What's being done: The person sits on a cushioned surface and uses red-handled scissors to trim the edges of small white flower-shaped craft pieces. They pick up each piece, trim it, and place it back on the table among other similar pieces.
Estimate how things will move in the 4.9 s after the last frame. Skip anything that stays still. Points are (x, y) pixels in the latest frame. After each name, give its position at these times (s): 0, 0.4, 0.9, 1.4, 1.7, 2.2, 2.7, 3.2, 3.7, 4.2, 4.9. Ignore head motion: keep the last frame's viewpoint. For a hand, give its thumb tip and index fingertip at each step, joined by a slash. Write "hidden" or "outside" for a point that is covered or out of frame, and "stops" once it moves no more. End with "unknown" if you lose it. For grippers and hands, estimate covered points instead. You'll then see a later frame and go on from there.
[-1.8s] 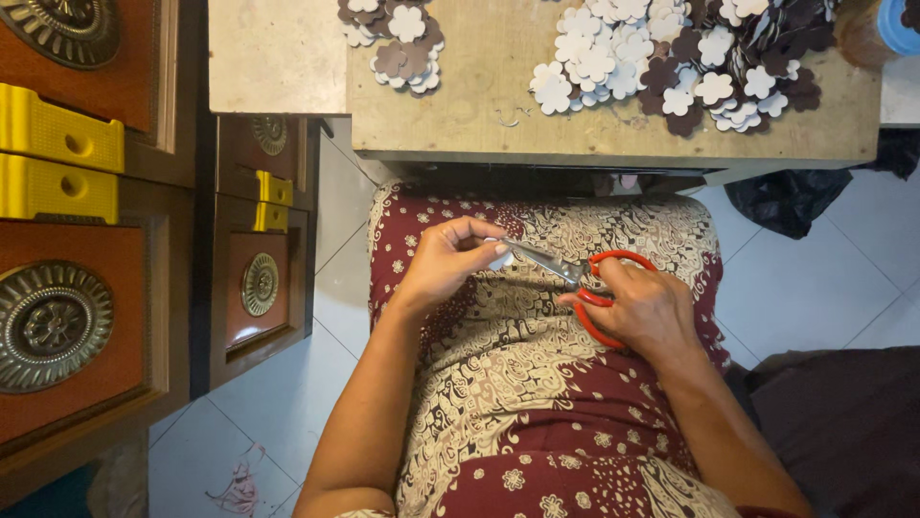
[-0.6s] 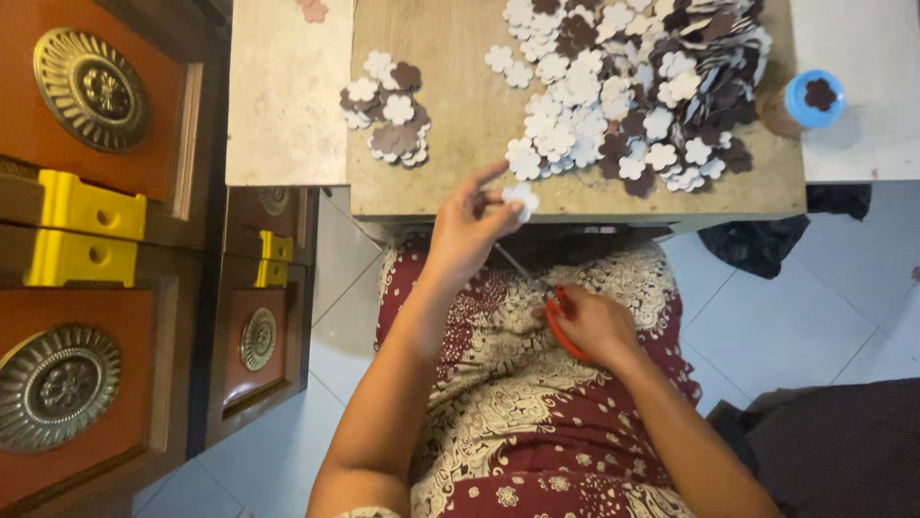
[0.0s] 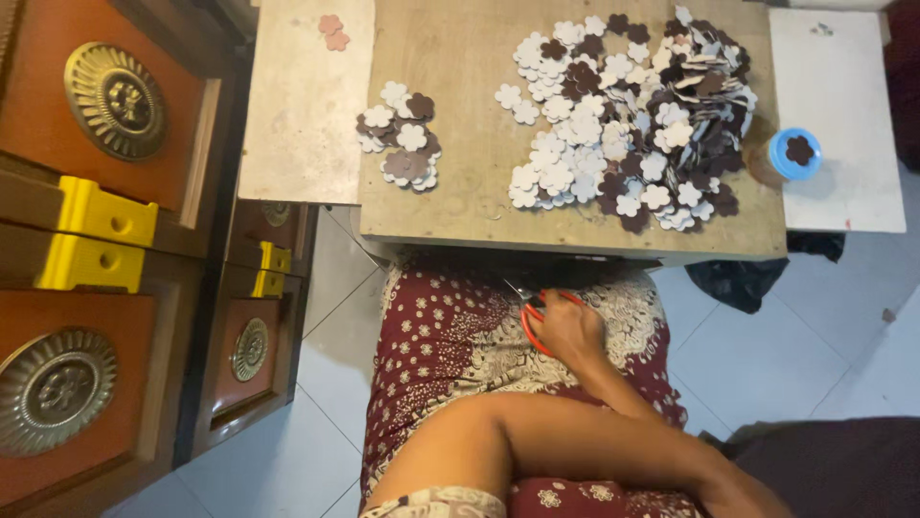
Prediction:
red-handled scissors: (530, 304) (539, 310) (557, 324) (541, 330) (543, 331) (537, 333) (547, 317) (596, 304) (611, 319) (612, 328) (614, 333)
white flower cutout with brown back: hidden hidden hidden hidden hidden (445, 178) (448, 156) (536, 222) (572, 248) (571, 261) (576, 266)
left hand: (736, 496)/(770, 487) (419, 179)/(419, 160) (425, 172)/(407, 145) (431, 167)/(402, 131) (448, 178)/(409, 142) (456, 195)/(447, 137) (463, 151)/(450, 144) (524, 224)/(529, 212) (572, 262)/(560, 215) (570, 270)/(562, 238) (578, 277)/(567, 243)
right hand: (517, 303)/(544, 288) (526, 314)/(547, 296) (548, 350)/(561, 332) (531, 357)/(544, 340) (527, 354)/(536, 346) (522, 355)/(533, 348) (531, 338)/(537, 333) (599, 325)/(559, 321) (617, 352)/(569, 317) (620, 353)/(573, 325) (614, 357)/(580, 323)

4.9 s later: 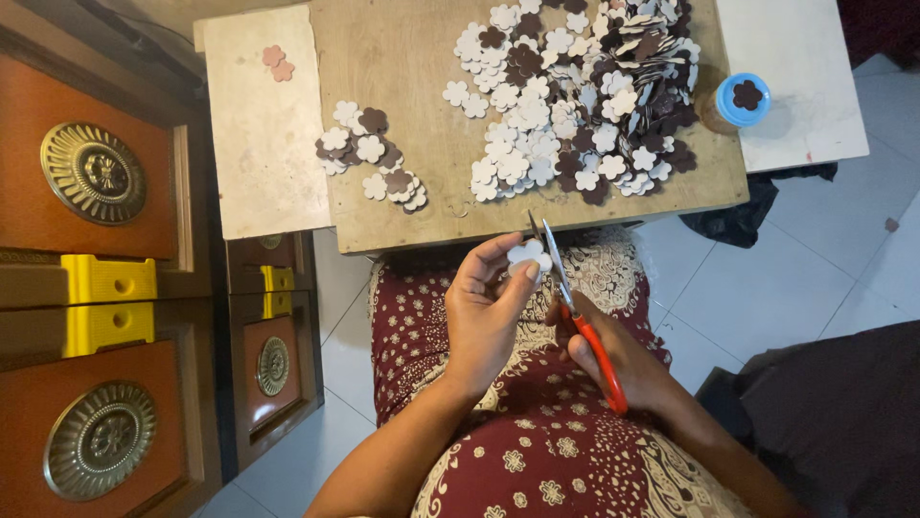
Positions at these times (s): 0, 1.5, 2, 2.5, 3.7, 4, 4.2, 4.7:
white flower cutout with brown back: (529, 259) (525, 252) (530, 257) (532, 254) (528, 256) (545, 263) (552, 266) (555, 271)
left hand: (531, 270)/(519, 239) (527, 263)/(519, 247) (534, 267)/(527, 250) (534, 267)/(526, 245) (522, 261)/(508, 223) (545, 272)/(540, 242) (543, 268)/(543, 250) (550, 275)/(547, 258)
right hand: (572, 339)/(548, 306) (571, 342)/(549, 326) (576, 339)/(545, 320) (583, 343)/(554, 327) (580, 347)/(562, 341) (589, 338)/(550, 311) (593, 340)/(553, 307) (587, 344)/(561, 327)

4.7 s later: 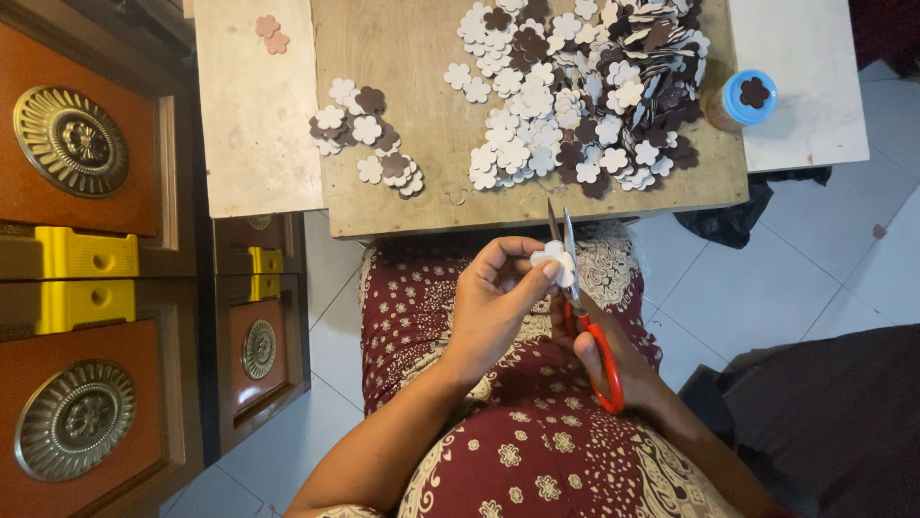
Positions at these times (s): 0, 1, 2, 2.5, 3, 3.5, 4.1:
white flower cutout with brown back: (553, 263) (552, 274) (524, 270) (523, 256) (529, 263) (525, 262) (519, 261)
left hand: (548, 268)/(545, 250) (554, 273)/(549, 253) (525, 267)/(517, 239) (534, 263)/(520, 235) (540, 271)/(528, 240) (533, 272)/(523, 238) (523, 271)/(512, 235)
right hand: (582, 339)/(555, 320) (591, 348)/(559, 309) (588, 349)/(555, 317) (581, 345)/(545, 319) (585, 344)/(549, 299) (587, 346)/(557, 302) (589, 352)/(558, 315)

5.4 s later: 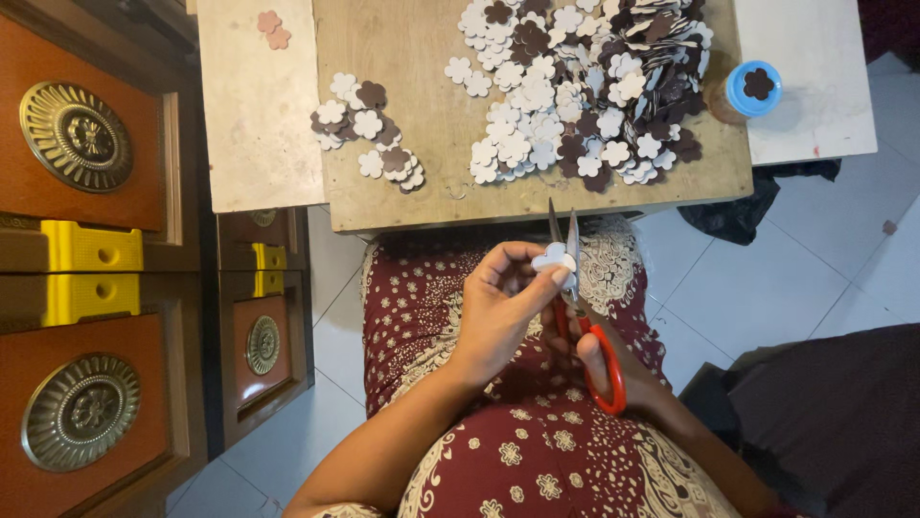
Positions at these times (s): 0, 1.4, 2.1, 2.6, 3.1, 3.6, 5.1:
red-handled scissors: (579, 309) (563, 314) (558, 309) (558, 308) (561, 308) (555, 311) (528, 296)
white flower cutout with brown back: (555, 263) (540, 271) (537, 268) (528, 271) (520, 269) (503, 271) (475, 248)
left hand: (554, 274)/(549, 256) (529, 269)/(520, 260) (526, 266)/(519, 260) (525, 267)/(518, 254) (515, 264)/(514, 246) (498, 262)/(491, 242) (481, 250)/(471, 231)
right hand: (595, 344)/(549, 316) (570, 347)/(535, 300) (563, 342)/(536, 315) (565, 337)/(539, 290) (571, 336)/(538, 296) (568, 339)/(541, 309) (537, 325)/(508, 293)

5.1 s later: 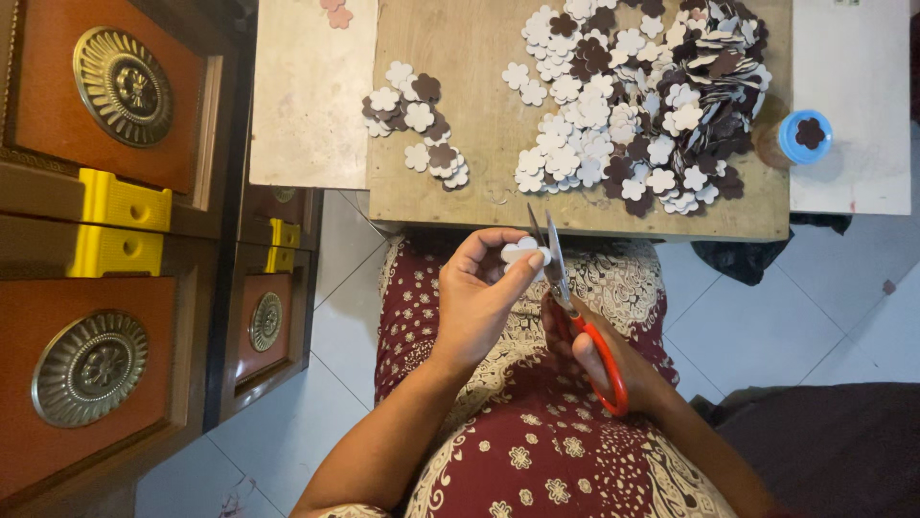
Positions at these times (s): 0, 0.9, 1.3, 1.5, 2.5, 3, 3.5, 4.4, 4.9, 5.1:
red-handled scissors: (571, 311) (562, 308) (567, 311) (569, 312) (563, 319) (568, 311) (568, 306) (517, 329) (514, 328) (512, 321)
white flower cutout with brown back: (526, 256) (512, 248) (523, 251) (525, 252) (517, 250) (529, 255) (532, 262) (481, 300) (472, 297) (476, 290)
left hand: (533, 260)/(523, 239) (509, 250)/(499, 222) (526, 260)/(515, 232) (528, 261)/(516, 232) (509, 252)/(493, 218) (527, 264)/(517, 232) (532, 272)/(519, 258) (481, 300)/(475, 286) (470, 289)/(464, 275) (472, 288)/(467, 275)
right hand: (584, 342)/(546, 305) (574, 338)/(549, 338) (578, 342)/(534, 314) (580, 343)/(538, 312) (578, 353)/(562, 351) (579, 340)/(537, 323) (574, 335)/(540, 300) (525, 364)/(495, 342) (528, 354)/(494, 338) (525, 347)/(489, 337)

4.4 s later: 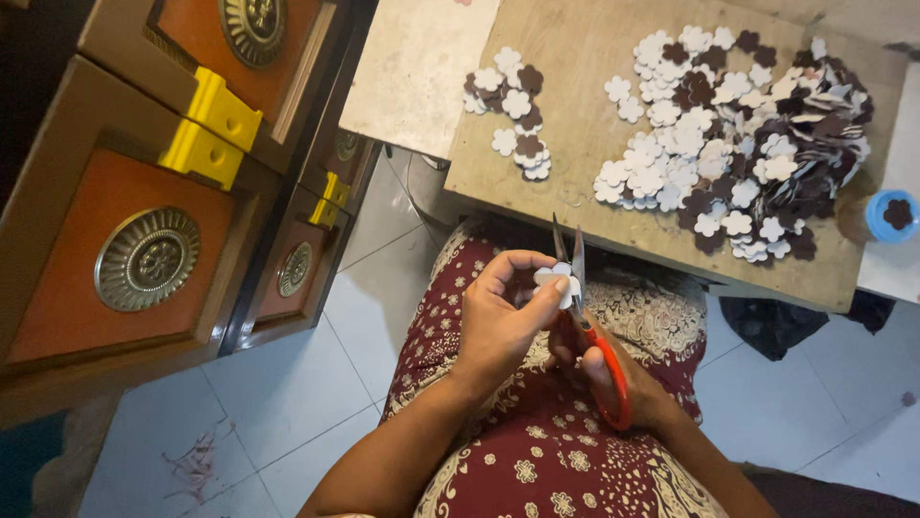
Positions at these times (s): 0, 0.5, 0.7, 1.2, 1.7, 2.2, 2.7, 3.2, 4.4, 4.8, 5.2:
red-handled scissors: (582, 322) (578, 321) (576, 314) (583, 311) (564, 305) (555, 301) (553, 304) (549, 303) (555, 304) stops
white flower cutout with brown back: (558, 283) (548, 279) (549, 275) (554, 263) (539, 267) (530, 263) (524, 263) stops
left hand: (559, 283)/(554, 269) (549, 270)/(545, 256) (546, 272)/(542, 259) (554, 258)/(549, 248) (538, 261)/(532, 253) (531, 256)/(524, 248) (524, 256)/(521, 248) (518, 253)/(515, 243) (525, 259)/(521, 249) (526, 260)/(522, 248) (523, 257)/(518, 241)
right hand: (592, 354)/(549, 333) (597, 345)/(548, 329) (593, 339)/(542, 327) (600, 331)/(548, 317) (577, 322)/(529, 313) (564, 318)/(527, 314) (561, 322)/(536, 329) (559, 322)/(536, 333) (561, 322)/(529, 312) (563, 323)/(532, 317) (568, 321)/(536, 321)

